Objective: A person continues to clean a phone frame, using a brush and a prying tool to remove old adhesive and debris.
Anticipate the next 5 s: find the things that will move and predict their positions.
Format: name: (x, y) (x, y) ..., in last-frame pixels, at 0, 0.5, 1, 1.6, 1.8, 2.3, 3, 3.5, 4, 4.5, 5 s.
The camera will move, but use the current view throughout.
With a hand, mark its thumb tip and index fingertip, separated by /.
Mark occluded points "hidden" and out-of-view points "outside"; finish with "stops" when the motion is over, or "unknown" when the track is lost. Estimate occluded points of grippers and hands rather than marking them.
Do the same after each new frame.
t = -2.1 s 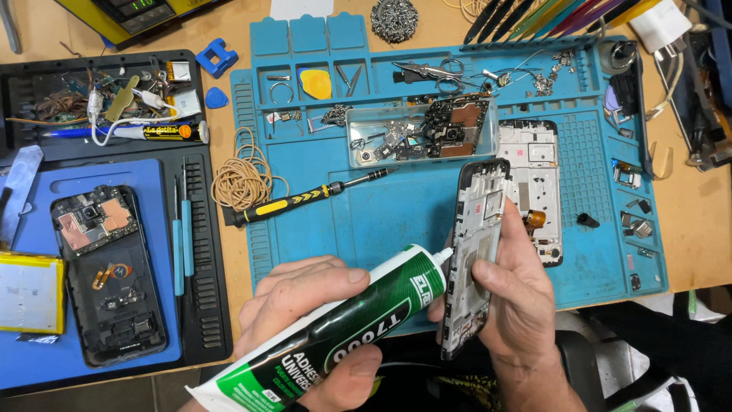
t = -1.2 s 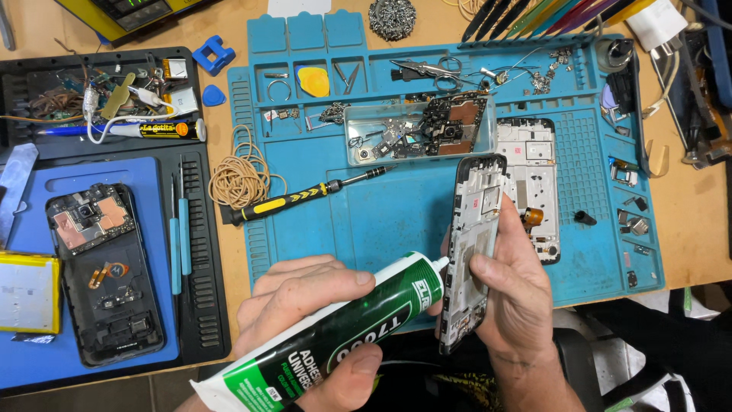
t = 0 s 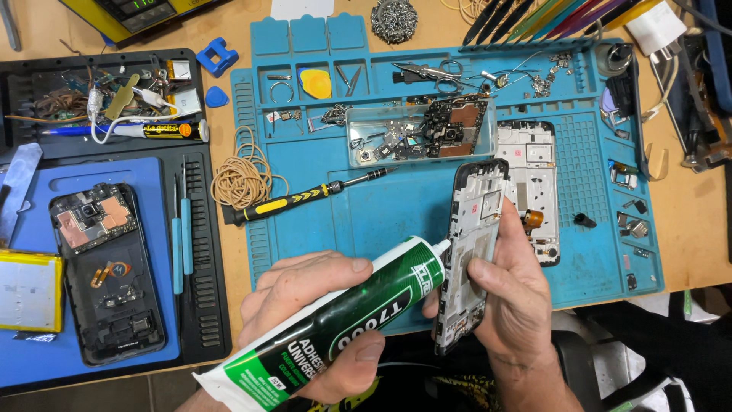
green and white T7000 glue tube: (328, 327) (326, 325) (327, 321) (321, 335) (324, 331) (321, 339) (324, 336) (324, 330) (322, 332) (240, 291) (229, 396)
silver phone frame with black rim: (471, 255) (470, 256) (471, 256) (472, 254) (472, 254) (471, 255) (473, 256) (470, 255) (469, 254) (467, 246) (392, 253)
left hand: (378, 336)/(357, 267) (376, 331)/(355, 265) (375, 331)/(352, 263) (372, 339)/(357, 272) (374, 339)/(357, 272) (372, 344)/(358, 277) (376, 337)/(358, 276) (372, 332)/(354, 268) (373, 332)/(357, 266) (202, 312)/(264, 249) (163, 377)/(249, 363)
right hand: (474, 265)/(482, 189) (471, 267)/(482, 192) (471, 266)/(482, 191) (472, 266)/(484, 190) (472, 267)/(484, 190) (471, 268)/(483, 191) (473, 268)/(487, 191) (470, 268)/(481, 191) (471, 266)/(484, 189) (474, 253)/(476, 182) (399, 253)/(379, 215)

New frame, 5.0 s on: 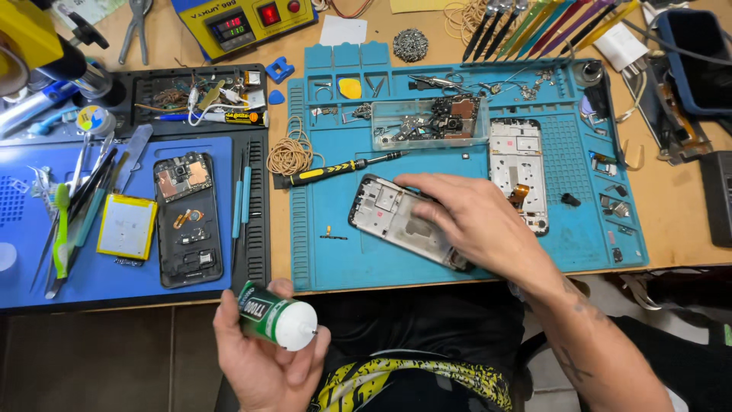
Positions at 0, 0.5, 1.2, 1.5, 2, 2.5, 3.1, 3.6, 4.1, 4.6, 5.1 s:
green and white T7000 glue tube: (273, 317) (324, 328) (361, 258) (350, 266) (341, 261) (344, 262) (344, 262) (358, 275) (360, 279) (366, 285) (442, 280)
small black glue cap: (570, 200) (570, 200) (570, 221) (460, 297) (441, 290) (443, 289) (446, 288) (452, 296) (454, 293) (460, 299) hidden
left hand: (226, 295)/(291, 292) (290, 300)/(343, 298) (312, 242)/(368, 238) (312, 248)/(367, 243) (315, 246)/(364, 247) (317, 248)/(365, 246) (321, 249)/(365, 247) (357, 270)/(377, 256) (364, 280)/(381, 260) (372, 287)/(387, 265) (471, 331)/(444, 261)
right hand: (414, 207)/(399, 181) (439, 211)/(433, 195) (557, 224)/(562, 216) (458, 300)/(462, 288) (429, 293)/(448, 286) (432, 294)/(449, 286) (434, 295)/(453, 291) (442, 300)/(447, 293) (451, 296)/(457, 291) (456, 303)/(463, 298) (457, 309)/(478, 244)

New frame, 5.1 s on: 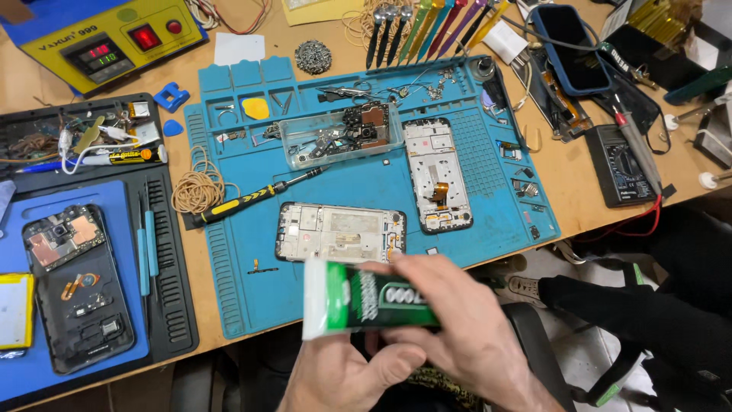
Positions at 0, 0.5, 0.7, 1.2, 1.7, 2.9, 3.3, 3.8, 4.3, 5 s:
green and white T7000 glue tube: (375, 300) (493, 146) (470, 156) (484, 164) stops
silver phone frame with black rim: (341, 233) (341, 233) (341, 233) (341, 233) (338, 233) (344, 217) stops
small black and orange flex cable: (261, 269) (261, 269) (261, 269) (261, 269) (267, 269) (295, 247) (329, 226) stops
left hand: (409, 347)/(379, 277) (238, 281)/(229, 265) (205, 300)/(206, 291) (235, 281)/(233, 272) (250, 272)/(245, 277) (282, 252)/(279, 253) (309, 226)/(299, 233) (305, 222)/(302, 236) stops
right hand: (396, 325)/(406, 256) (495, 177)/(509, 136) (477, 180)/(481, 143) (381, 256)/(383, 222) (338, 275)/(336, 220) (370, 224)/(350, 213) (370, 225)/(366, 218) (371, 229)/(360, 222) (370, 230)/(358, 226) (357, 226)/(341, 229)

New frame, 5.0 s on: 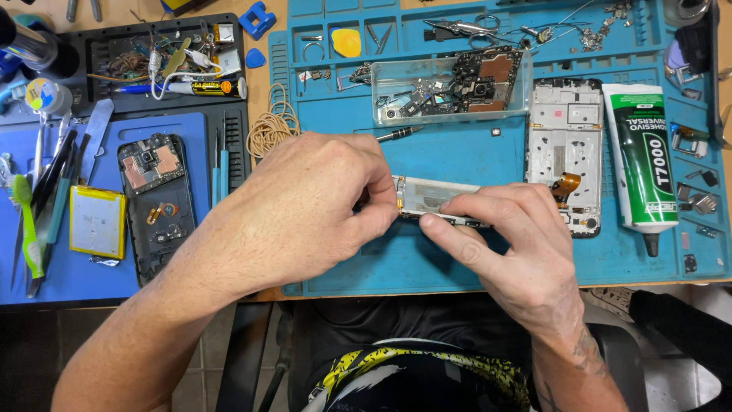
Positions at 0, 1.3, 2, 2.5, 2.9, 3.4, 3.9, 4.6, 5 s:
silver phone frame with black rim: (429, 200) (430, 203) (432, 214) (427, 220) stops
small black and orange flex cable: (408, 214) (405, 215) (406, 246) (402, 252) stops
light blue double-ended pry tool: (215, 188) (215, 188) (215, 188) (215, 188) (215, 188) (215, 188) (217, 191) (252, 240) (312, 242)
left hand: (381, 201)/(375, 220) (390, 205)/(378, 215) (390, 239)/(381, 246) (367, 228)/(363, 231) (201, 185)/(200, 187) (232, 214)/(213, 232) (226, 207)/(198, 225) (264, 239)/(257, 243) (338, 253)/(329, 246)
right hand: (445, 216)/(425, 218) (455, 218)/(416, 220) (456, 251)/(432, 243) (420, 290)/(418, 262) (425, 292)/(410, 264) (414, 292)/(412, 261) (418, 293)/(411, 261) (419, 298)/(411, 266) (414, 301)/(408, 260)

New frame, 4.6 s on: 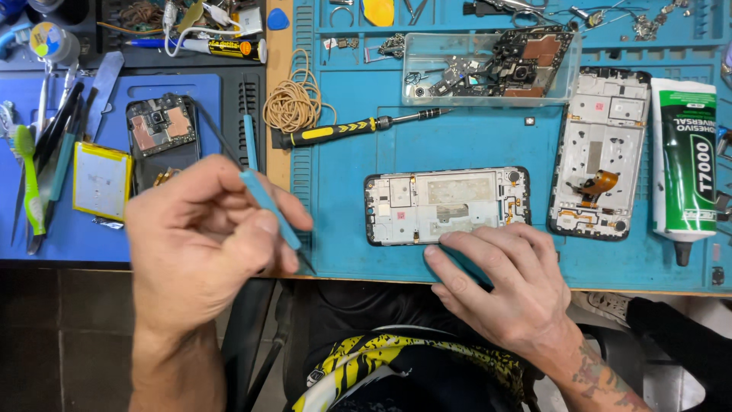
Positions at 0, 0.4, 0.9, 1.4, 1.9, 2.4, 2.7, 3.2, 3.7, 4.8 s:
light blue double-ended pry tool: (271, 211) (335, 216) (358, 224) (353, 220) (343, 233) (345, 237) (341, 238) (338, 243) (338, 245) (342, 267)
left hand: (281, 211)/(273, 215) (359, 233)/(348, 225) (374, 242)/(368, 239) (373, 239)/(374, 233) (376, 245)/(380, 238) (380, 245)/(385, 237) (372, 241)/(382, 239) (359, 237)/(379, 243) (359, 238)/(379, 247) (367, 253)/(383, 261)

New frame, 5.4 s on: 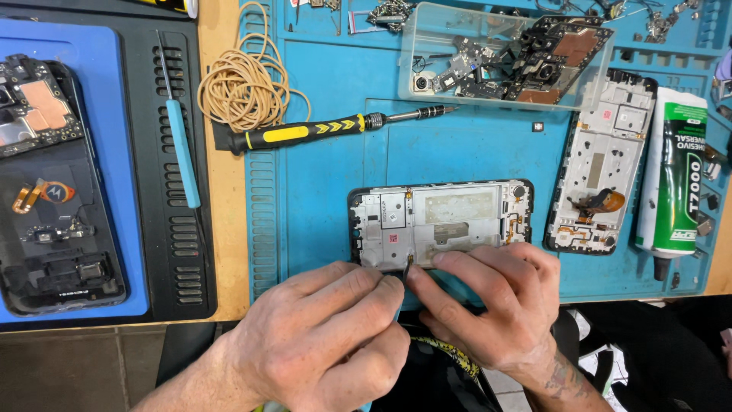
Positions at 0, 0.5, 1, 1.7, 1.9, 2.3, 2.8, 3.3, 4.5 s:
light blue double-ended pry tool: (400, 318) (357, 375) (351, 272) (345, 267) (345, 264) (334, 239) (333, 237) (330, 235) (328, 234)
left hand: (390, 328)/(378, 341) (382, 322)/(380, 318) (389, 273)/(372, 257) (381, 266)/(367, 251) (381, 263)/(371, 250) (375, 241)/(365, 265) (376, 237)/(361, 241) (374, 233)/(362, 237) (375, 229)/(362, 240)

